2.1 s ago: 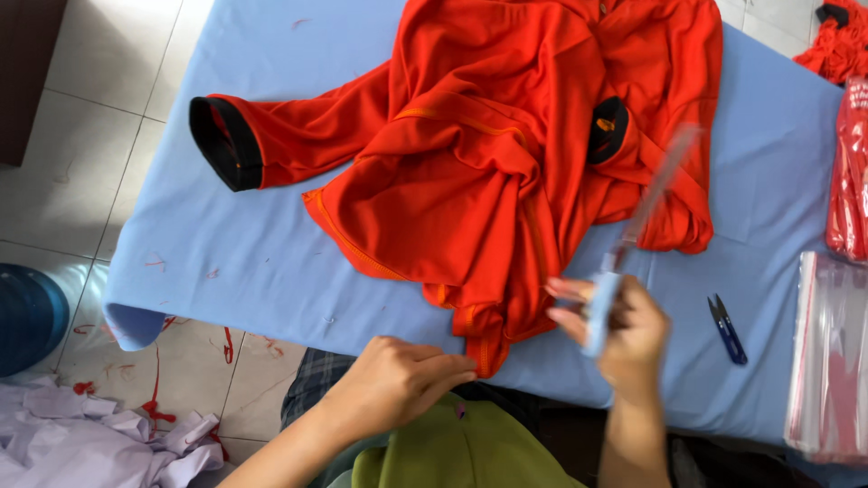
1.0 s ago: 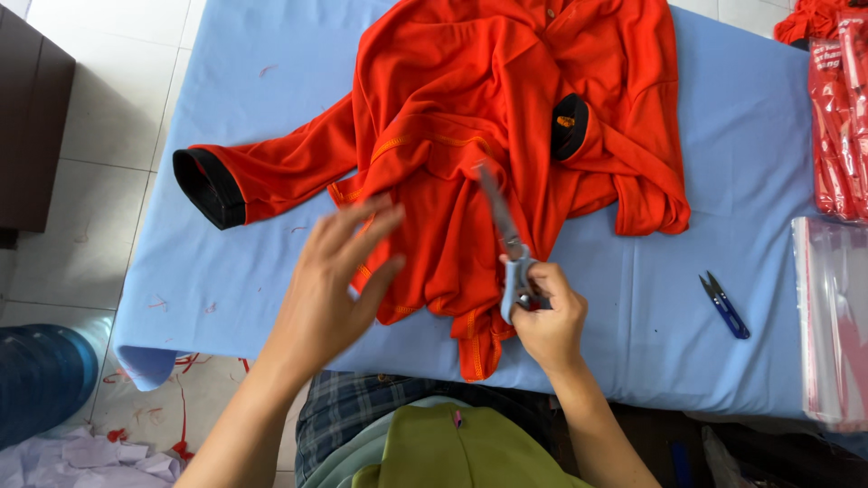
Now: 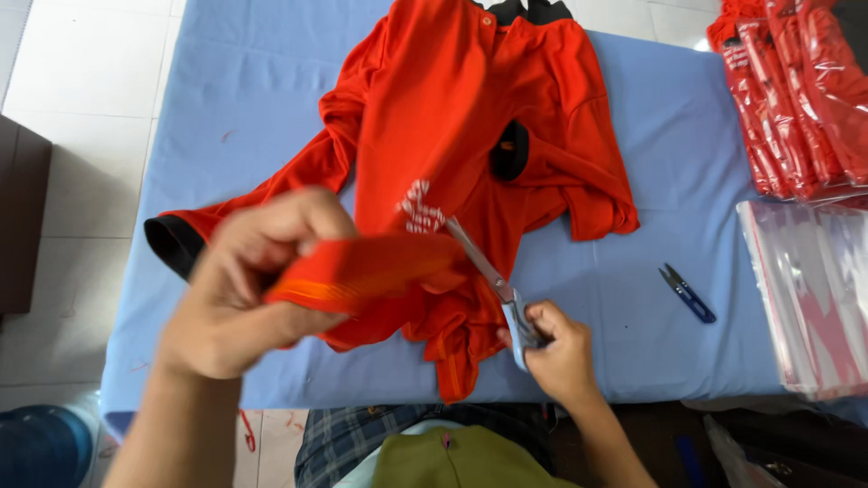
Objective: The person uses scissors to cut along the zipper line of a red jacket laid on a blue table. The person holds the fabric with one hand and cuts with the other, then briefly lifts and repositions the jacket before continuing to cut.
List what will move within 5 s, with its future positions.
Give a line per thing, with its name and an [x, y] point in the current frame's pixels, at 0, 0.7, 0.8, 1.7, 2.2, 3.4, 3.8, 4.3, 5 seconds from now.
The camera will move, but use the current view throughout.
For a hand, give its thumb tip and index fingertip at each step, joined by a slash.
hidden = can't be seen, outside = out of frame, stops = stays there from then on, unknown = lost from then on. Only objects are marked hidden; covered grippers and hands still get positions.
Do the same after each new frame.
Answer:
red long-sleeved jacket with black cuffs: [448, 169] [441, 183] [442, 180] [417, 186] stops
large scissors with light blue handles: [505, 293] [654, 156] [611, 166] [536, 213] [518, 209] [518, 209] [518, 209] [518, 209] [573, 252]
loose red thread: hidden [470, 358] [470, 358] [470, 358] [470, 358] [371, 342] [359, 373] hidden hidden
left hand: [334, 313]/[333, 283] [232, 186]/[245, 152] [291, 220]/[263, 140] [464, 310]/[461, 282] [460, 300]/[454, 291] [349, 339]/[367, 341] [313, 400]/[321, 426] [156, 289]/[144, 270] [319, 408]/[296, 408]
right hand: [500, 334]/[527, 331] [598, 215]/[622, 212] [574, 228]/[605, 221] [573, 267]/[575, 246] [493, 307]/[498, 286] [603, 277]/[605, 281] [506, 435]/[481, 440] [560, 262]/[576, 235] [591, 315]/[578, 291]

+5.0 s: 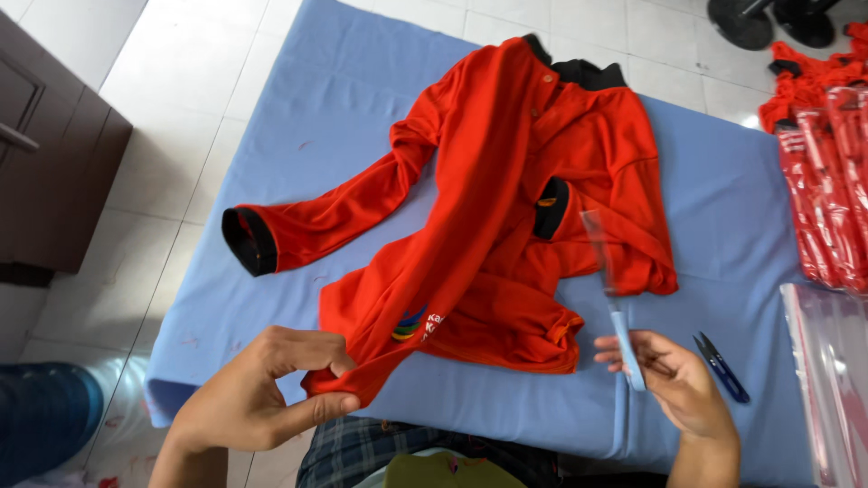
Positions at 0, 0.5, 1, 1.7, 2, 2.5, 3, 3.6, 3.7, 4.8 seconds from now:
red long-sleeved jacket with black cuffs: [502, 217] [496, 228] [591, 228] [493, 218] [503, 214] [506, 217] [495, 225] [485, 228] [484, 228] [493, 224]
large scissors with light blue handles: [613, 301] [640, 325] [605, 331] [551, 340] [587, 353] [579, 390] [575, 457] [581, 457] [581, 458] [565, 475]
left hand: [365, 402]/[342, 399] [321, 453]/[292, 456] [463, 449]/[446, 457] [499, 422]/[483, 335] [509, 413]/[506, 353] [505, 404]/[514, 389] [498, 409]/[505, 397] [490, 411]/[499, 400] [489, 412]/[499, 401] [498, 414]/[505, 408]
right hand: [622, 368]/[611, 341] [612, 354]/[646, 340] unknown

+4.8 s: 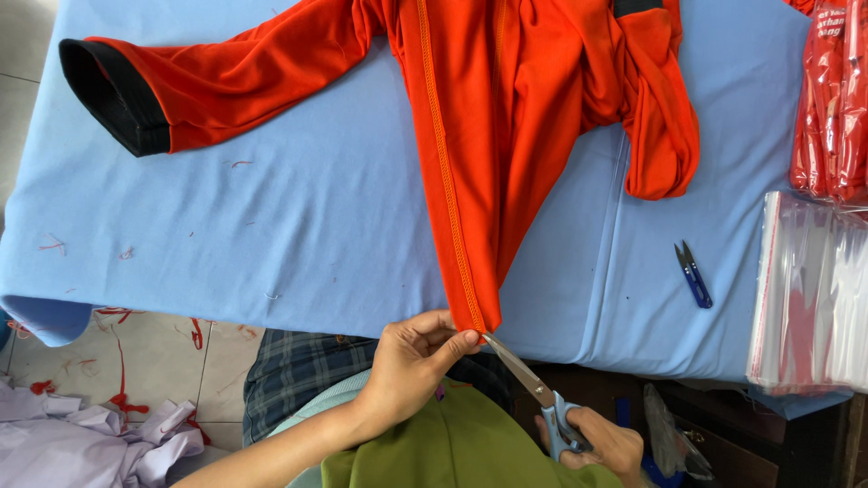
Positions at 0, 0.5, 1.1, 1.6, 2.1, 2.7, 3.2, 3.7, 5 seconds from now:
large scissors with light blue handles: [542, 394] [539, 390] [532, 396] [534, 391] [536, 391] [529, 391] [519, 386] [520, 378] [510, 372]
left hand: [475, 336]/[483, 328] [483, 337]/[493, 325] [489, 340]/[496, 328] [492, 341]/[500, 322] [493, 343]/[505, 329] [489, 340]/[501, 330] [486, 337]/[478, 356] [487, 335]/[466, 362] [482, 331]/[490, 343]
right hand: [549, 411]/[567, 428] [536, 402]/[556, 415] [527, 369]/[541, 379] [529, 366]/[546, 373] [530, 383]/[548, 385] [534, 435]/[537, 420] [527, 387]/[524, 375] [505, 406]/[525, 412] [523, 412]/[522, 413]

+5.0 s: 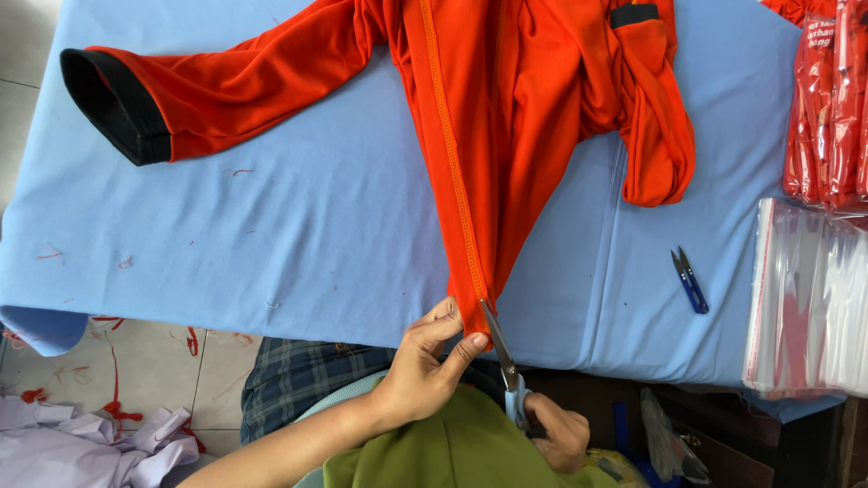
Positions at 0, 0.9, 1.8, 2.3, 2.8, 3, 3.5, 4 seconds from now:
red long-sleeved jacket with black cuffs: [488, 106] [497, 107] [495, 109] [493, 108] [490, 106] [492, 103] [495, 87] [496, 87]
large scissors with light blue handles: [510, 374] [512, 372] [512, 372] [512, 365] [509, 362] [511, 363] [509, 356] [509, 353]
left hand: [484, 333]/[491, 346] [487, 311]/[481, 334] [487, 319]/[487, 335] [490, 321]/[470, 344] [488, 320]/[478, 342] [492, 322]/[500, 324] [480, 300]/[491, 308] [486, 305]/[493, 316]
right hand: [523, 415]/[522, 416] [532, 409]/[526, 416] [508, 422]/[525, 416] [520, 405]/[523, 410] [491, 391]/[515, 415] [491, 392]/[510, 408] [481, 395]/[521, 416] [482, 391]/[521, 411]

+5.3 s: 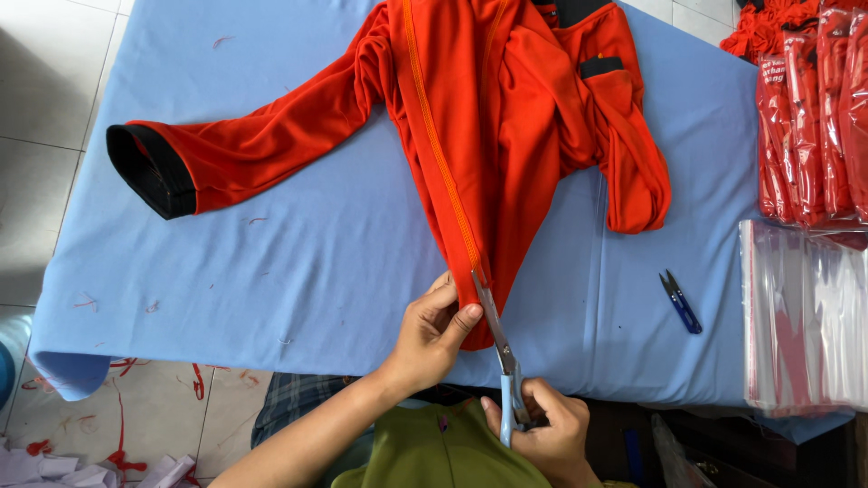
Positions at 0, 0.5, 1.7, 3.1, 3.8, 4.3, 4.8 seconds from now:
large scissors with light blue handles: [506, 358] [506, 350] [499, 330] [492, 325] [491, 307] [488, 301] [486, 289]
left hand: [479, 303]/[494, 310] [481, 305]/[486, 315] [471, 289]/[477, 302] [456, 263]/[453, 289] [459, 263]/[469, 265] [452, 233]/[458, 250] [457, 239]/[471, 224]
right hand: [484, 398]/[521, 414] [493, 383]/[514, 402] [484, 363]/[512, 385] [472, 370]/[509, 381] [480, 350]/[506, 366] [467, 351]/[503, 362] [478, 335]/[502, 352]

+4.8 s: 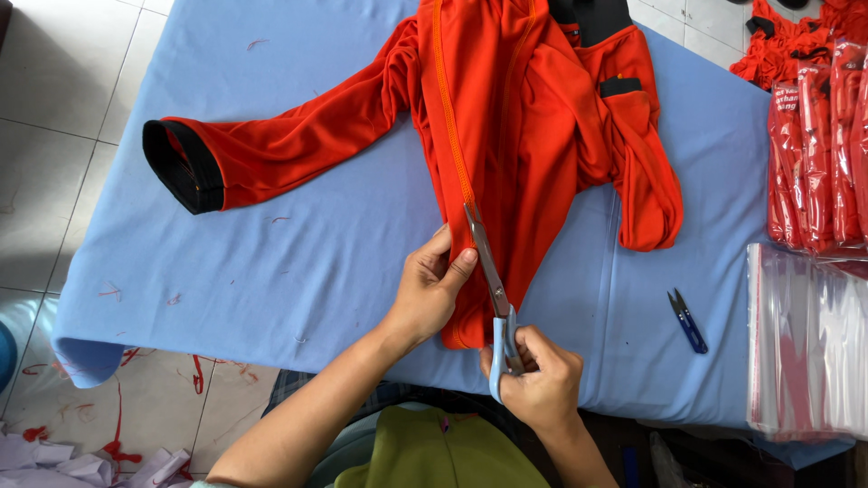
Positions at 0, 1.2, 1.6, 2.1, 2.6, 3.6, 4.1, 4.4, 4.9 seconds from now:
large scissors with light blue handles: [499, 300] [493, 291] [492, 292] [494, 285] [490, 292] [489, 291] [491, 285] [487, 291] [489, 283]
left hand: [474, 248]/[488, 235] [455, 224]/[472, 233] [466, 230]/[477, 199] [467, 233]/[478, 203] [461, 228]/[476, 216] [461, 229]/[472, 199] [462, 230]/[477, 220] [456, 224]/[461, 243] [462, 228]/[475, 213]
right hand: [489, 344]/[513, 362] [487, 336]/[504, 354] [481, 344]/[505, 356] [493, 333]/[512, 350] [477, 343]/[504, 355] [477, 341]/[503, 353] [486, 329]/[506, 351] [478, 344]/[502, 356] [480, 328]/[504, 349]

